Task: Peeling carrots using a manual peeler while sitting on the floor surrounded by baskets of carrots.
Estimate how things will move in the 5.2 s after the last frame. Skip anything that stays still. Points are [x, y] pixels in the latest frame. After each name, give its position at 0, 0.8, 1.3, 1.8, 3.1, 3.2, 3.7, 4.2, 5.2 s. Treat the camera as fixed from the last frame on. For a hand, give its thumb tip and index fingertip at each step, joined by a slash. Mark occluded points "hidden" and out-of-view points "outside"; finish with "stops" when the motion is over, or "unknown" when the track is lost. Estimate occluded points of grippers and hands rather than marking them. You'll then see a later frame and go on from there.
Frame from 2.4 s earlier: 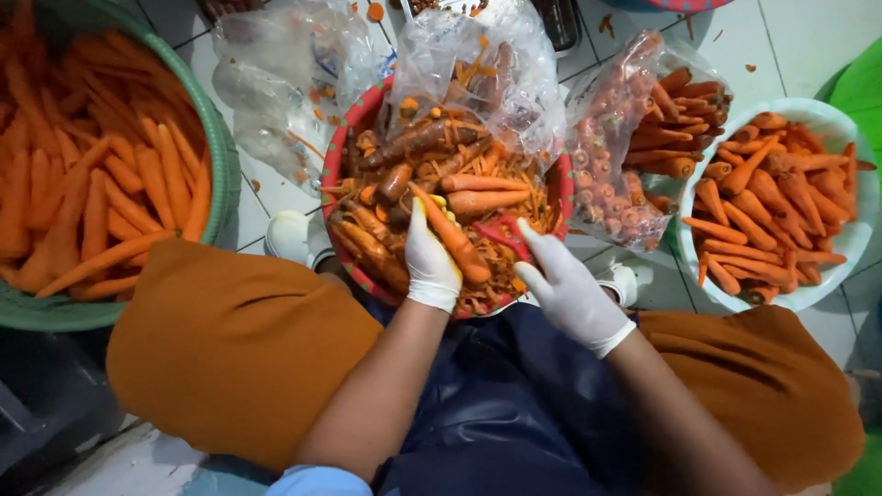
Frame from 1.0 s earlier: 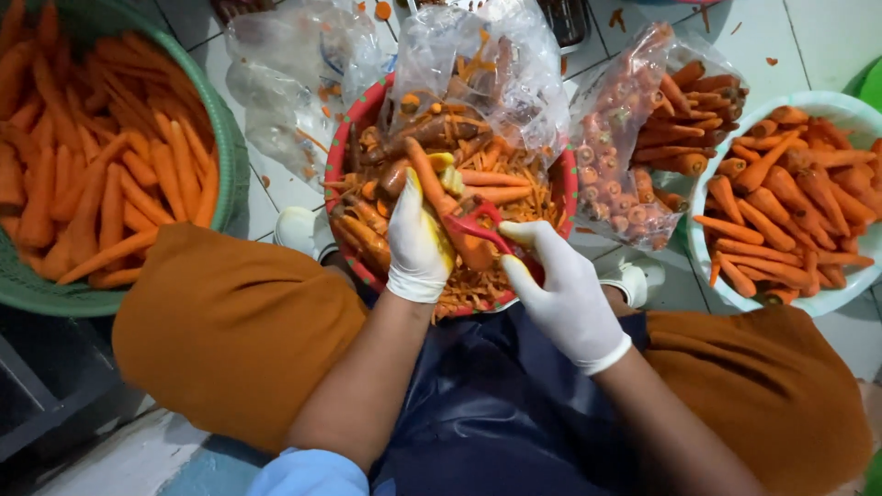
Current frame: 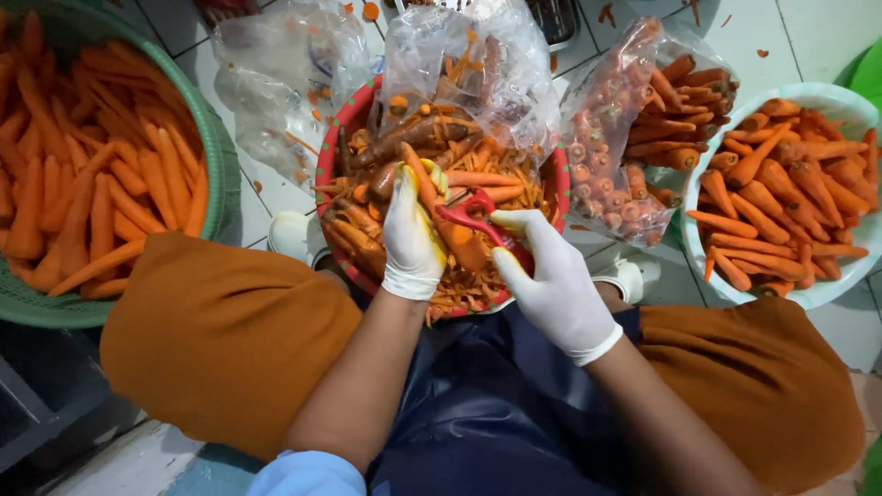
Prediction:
orange carrot: [442, 209] [421, 198] [429, 204] [441, 205] [443, 207] [444, 209] [431, 207] stops
red peeler: [485, 223] [485, 244] [480, 232] [482, 224] [497, 229] [483, 230] [475, 225] [478, 229] [476, 244]
left hand: [403, 170]/[446, 177] [376, 157]/[404, 154] [384, 165]/[412, 161] [394, 164]/[429, 170] [393, 159]/[424, 165] [396, 160]/[425, 165] [381, 152]/[411, 158] stops
right hand: [493, 258]/[494, 218] [497, 274]/[498, 247] [491, 267]/[490, 235] [498, 259]/[497, 225] [511, 265]/[508, 233] [493, 268]/[495, 235] [488, 261]/[488, 228] [492, 267]/[490, 233] [492, 279]/[489, 245]

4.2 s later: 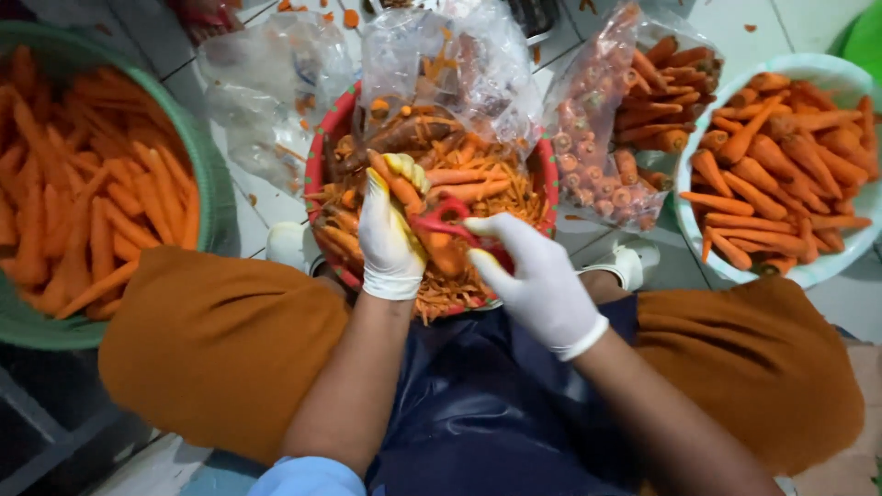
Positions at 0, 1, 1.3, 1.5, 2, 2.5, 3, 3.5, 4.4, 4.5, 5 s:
orange carrot: [415, 211] [413, 209] [408, 209] [399, 209] [416, 217] [396, 212] [408, 214] [482, 263] [434, 203] [433, 204] [399, 186]
red peeler: [459, 227] [455, 242] [485, 274] [494, 270] [492, 251] [495, 295] [475, 264] [536, 220] [504, 227] [491, 214] [497, 278]
left hand: [363, 169]/[390, 171] [358, 165]/[386, 167] [355, 166]/[378, 165] [344, 165]/[367, 157] [368, 167]/[389, 170] [343, 168]/[362, 168] [365, 174]/[384, 170] [471, 210]/[484, 199] [396, 169]/[423, 152] [396, 168]/[423, 153] [355, 160]/[382, 139]
right hand: [475, 264]/[471, 230] [474, 276]/[469, 243] [498, 306]/[494, 275] [506, 301]/[503, 269] [508, 280]/[501, 250] [503, 307]/[499, 275] [486, 297]/[488, 263] [526, 249]/[534, 205] [505, 254]/[516, 212] [500, 248]/[505, 206] [517, 299]/[505, 268]

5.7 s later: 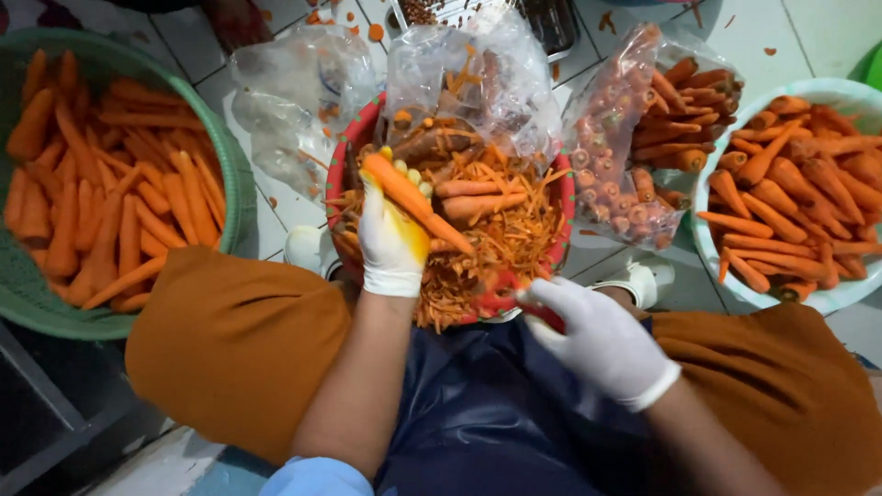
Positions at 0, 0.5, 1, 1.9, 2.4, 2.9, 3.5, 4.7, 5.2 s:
orange carrot: [412, 201] [437, 213] [416, 212] [439, 206] [398, 204] [436, 211] [439, 211] [418, 206] [437, 213]
red peeler: [517, 296] [475, 231] [507, 254] [500, 240] [508, 287] [483, 241] [480, 230] [517, 287] [489, 244]
left hand: [360, 168]/[387, 150] [384, 177]/[418, 161] [360, 175]/[391, 148] [392, 172]/[438, 149] [349, 176]/[364, 150] [390, 172]/[420, 164] [391, 175]/[419, 159] [369, 176]/[390, 157] [390, 176]/[426, 170]
right hand: [524, 325]/[524, 295] [483, 266]/[484, 232] [530, 288]/[523, 263] [510, 273]/[508, 241] [525, 313]/[520, 280] [490, 275]/[492, 244] [490, 266]/[489, 230] [535, 311]/[526, 280] [499, 278]/[495, 239]

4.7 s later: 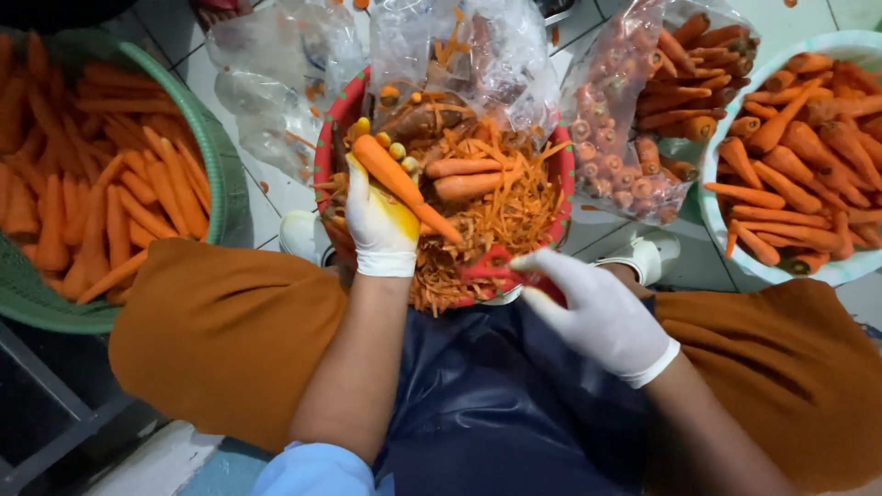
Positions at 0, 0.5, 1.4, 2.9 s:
orange carrot: [401, 187] [420, 195] [425, 203] [469, 217]
red peeler: [507, 271] [476, 228] [528, 259] [540, 225]
left hand: [346, 158]/[367, 135] [366, 157]/[406, 148] [368, 157]/[399, 144] [425, 172]/[478, 179]
right hand: [527, 297]/[517, 264] [488, 263]/[482, 222] [550, 288]/[540, 257] [537, 250]/[543, 226]

